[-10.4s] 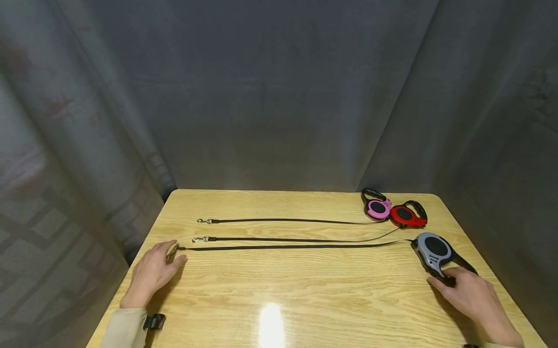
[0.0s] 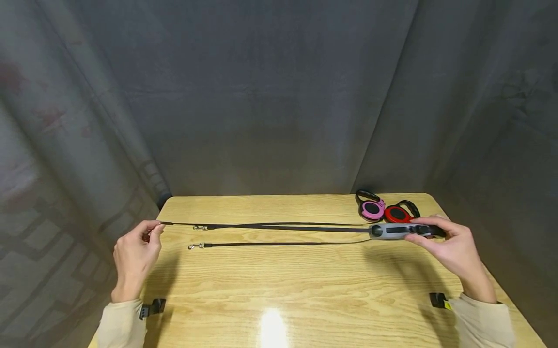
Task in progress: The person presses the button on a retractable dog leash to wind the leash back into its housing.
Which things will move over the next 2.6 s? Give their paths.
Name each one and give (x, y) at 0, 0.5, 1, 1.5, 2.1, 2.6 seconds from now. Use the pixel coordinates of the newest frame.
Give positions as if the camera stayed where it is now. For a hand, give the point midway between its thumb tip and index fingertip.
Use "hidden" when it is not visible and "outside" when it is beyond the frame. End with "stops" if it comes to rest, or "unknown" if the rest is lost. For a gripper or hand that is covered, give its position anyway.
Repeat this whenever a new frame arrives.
left hand: (159, 228) (162, 227) (167, 226) (175, 227) (183, 228) (186, 229)
right hand: (418, 233) (417, 233) (417, 233) (413, 232) (411, 231) (407, 233)

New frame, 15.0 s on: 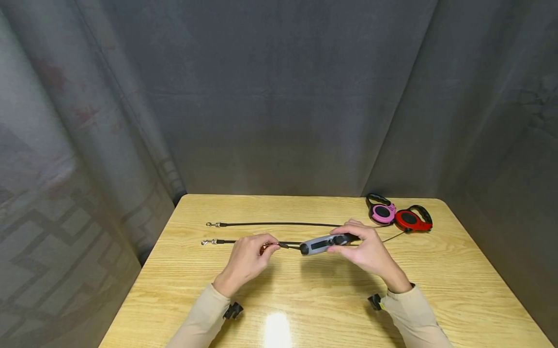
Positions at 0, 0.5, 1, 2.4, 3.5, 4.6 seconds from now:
gray retractable dog leash: (326, 244) (323, 245) (321, 247) (316, 249) (309, 251) (300, 246)
left hand: (282, 249) (286, 254) (289, 258) (296, 252) (301, 251) (292, 248)
right hand: (333, 247) (329, 248) (327, 250) (323, 253) (315, 255) (322, 244)

